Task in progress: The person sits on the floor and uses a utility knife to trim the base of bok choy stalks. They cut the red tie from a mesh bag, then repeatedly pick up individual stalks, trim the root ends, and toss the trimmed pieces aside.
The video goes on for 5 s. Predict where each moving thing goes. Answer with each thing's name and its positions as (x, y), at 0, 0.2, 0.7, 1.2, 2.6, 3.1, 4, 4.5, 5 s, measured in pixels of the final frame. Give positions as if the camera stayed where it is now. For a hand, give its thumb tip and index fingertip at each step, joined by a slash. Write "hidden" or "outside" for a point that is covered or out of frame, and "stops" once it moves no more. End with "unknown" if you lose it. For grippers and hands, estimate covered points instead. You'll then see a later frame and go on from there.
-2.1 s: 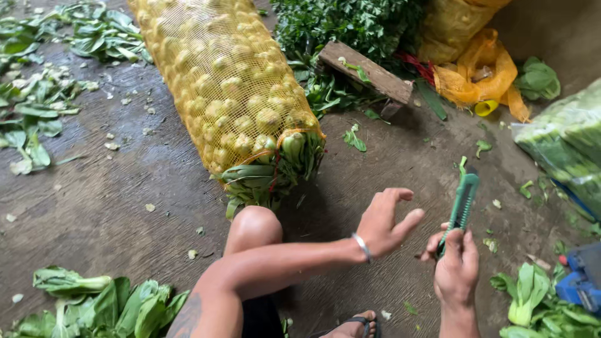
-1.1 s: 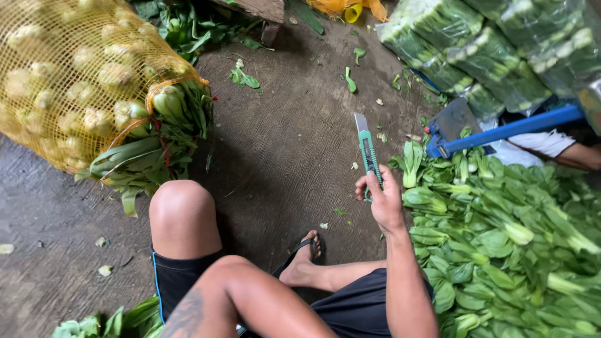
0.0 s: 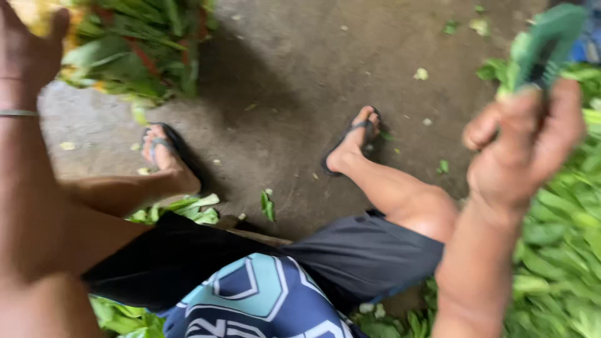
green utility knife: (545, 54) (483, 80) (402, 65) (161, 71) (130, 47) (144, 57) (276, 108) (224, 7) (216, 4)
red plastic tie: (143, 58) (143, 58) (143, 58) (143, 58) (143, 58) (143, 58) (184, 52) (182, 64) outside
right hand: (514, 105)/(508, 120) (475, 107)/(474, 127) (384, 101)/(394, 97) (165, 96)/(173, 67) (112, 78)/(135, 54) (129, 96)/(156, 72) (265, 130)/(273, 119) (232, 19)/(233, 6) (225, 14)/(226, 14)

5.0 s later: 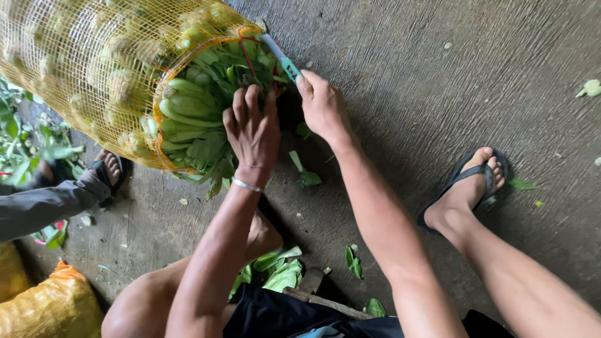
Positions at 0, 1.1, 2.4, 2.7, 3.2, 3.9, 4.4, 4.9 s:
green utility knife: (289, 68) (273, 74) (281, 110) (289, 114) (308, 116) (292, 122) (274, 148) (266, 154)
red plastic tie: (274, 83) (274, 83) (274, 83) (274, 83) (310, 114) (285, 127) (292, 149) (292, 141)
left hand: (273, 110)/(270, 93) (259, 119)/(254, 98) (252, 120)/(248, 103) (254, 122)/(251, 112) (253, 159)/(257, 155) (251, 150)/(247, 152) (246, 161)/(242, 161) (233, 151)/(228, 153)
right hand: (299, 77)/(301, 73) (280, 92)/(279, 88) (289, 122)/(283, 123) (294, 127)/(295, 114) (315, 130)/(312, 121) (298, 132)/(295, 124) (281, 158)/(278, 149) (271, 164)/(269, 156)

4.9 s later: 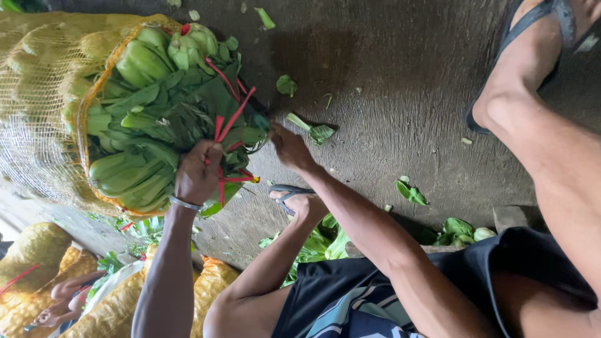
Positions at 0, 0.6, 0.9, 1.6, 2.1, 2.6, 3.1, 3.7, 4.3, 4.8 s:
green utility knife: (261, 122) (281, 139) (293, 156) (278, 113) (290, 59) (290, 91) (473, 54) (497, 92) outside outside
red plastic tie: (221, 139) (206, 158) (230, 166) (310, 129) (212, 235) (219, 225) (225, 218) stops
piece of banana leaf: (221, 99) (221, 99) (221, 99) (221, 99) (221, 99) (221, 99) (221, 99) (318, 130) (318, 162) outside
left hand: (217, 148)/(217, 150) (198, 154)/(200, 154) (220, 171)/(223, 178) (333, 212)/(343, 213) outside unknown
right hand: (270, 130)/(267, 121) (292, 158)/(291, 153) (300, 172)/(296, 169) (280, 142)/(279, 126) (280, 117)/(278, 62) (291, 128)/(293, 95) (445, 78)/(458, 64) (454, 101)/(460, 112) (564, 75)/(554, 93) (512, 32)/(510, 46)

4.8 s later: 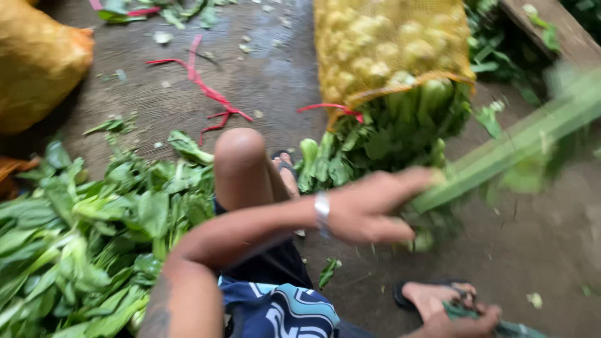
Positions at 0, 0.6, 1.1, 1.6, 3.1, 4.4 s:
green utility knife: (498, 325) (464, 293) (455, 302) (456, 300) (443, 303) (425, 297)
bok choy head: (312, 161) (312, 161) (314, 162) (311, 150) (417, 263) (397, 288)
left hand: (404, 234)/(435, 185) (253, 69)/(251, 63) (315, 153)/(290, 155) (314, 145)/(295, 138) (408, 284)/(431, 255) (387, 313)/(415, 269)
right hand: (487, 296)/(476, 298) (448, 281)/(444, 285) (436, 289)/(433, 293) (433, 287)/(431, 295) (444, 313)/(457, 318) (395, 302)/(416, 303)

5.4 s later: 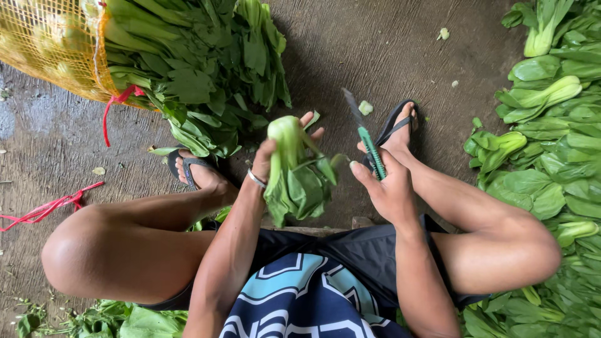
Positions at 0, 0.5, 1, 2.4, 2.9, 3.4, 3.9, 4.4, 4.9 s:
green utility knife: (367, 141) (375, 150) (352, 127) (368, 150) (515, 195) (526, 202) (545, 215) (541, 123) (443, 165)
bok choy head: (293, 160) (322, 161) (305, 179) (314, 172) (433, 179) hidden hidden hidden hidden
bok choy head: hidden hidden hidden hidden hidden hidden hidden (187, 122) (247, 141)
left hand: (273, 141)/(302, 119) (326, 180)/(325, 125) (293, 131)/(325, 144) (295, 185)/(306, 158) (314, 173)/(319, 166) (273, 145)/(256, 137) (224, 142)/(205, 142) (183, 103)/(165, 110) (254, 133)/(242, 133)
right hand: (355, 167)/(364, 148) (348, 176)/(361, 153) (342, 155)/(343, 150) (343, 178)/(348, 156) (472, 204)/(484, 202) (550, 219)/(559, 219) (365, 157)/(365, 138) (513, 130)/(509, 117) (418, 178)/(417, 165)

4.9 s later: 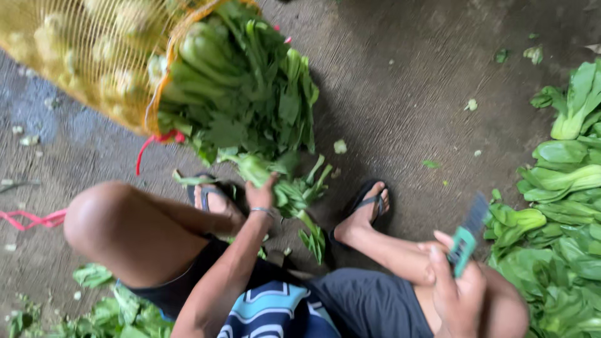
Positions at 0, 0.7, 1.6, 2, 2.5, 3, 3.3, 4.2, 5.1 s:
green utility knife: (463, 246) (354, 228) (359, 238) (395, 226) (350, 210) (349, 187) (391, 195) (338, 245) (354, 240)
bok choy head: (268, 178) (327, 194) (330, 213) (323, 222) (320, 242) (312, 225) (313, 236) (311, 227) (322, 242)
left hand: (275, 172)/(264, 169) (335, 218)/(329, 183) (323, 231)/(327, 196) (326, 245)/(327, 199) (320, 246)/(335, 220) (320, 245)/(322, 200) (313, 234)/(332, 211) (316, 248)/(323, 232) (321, 266)/(328, 234)
right hand: (435, 254)/(435, 239) (356, 243)/(368, 216) (357, 253)/(374, 229) (396, 236)/(401, 223) (342, 242)/(339, 223) (336, 218)/(340, 216) (367, 224)/(362, 214) (334, 257)/(352, 241) (336, 258)/(349, 227)

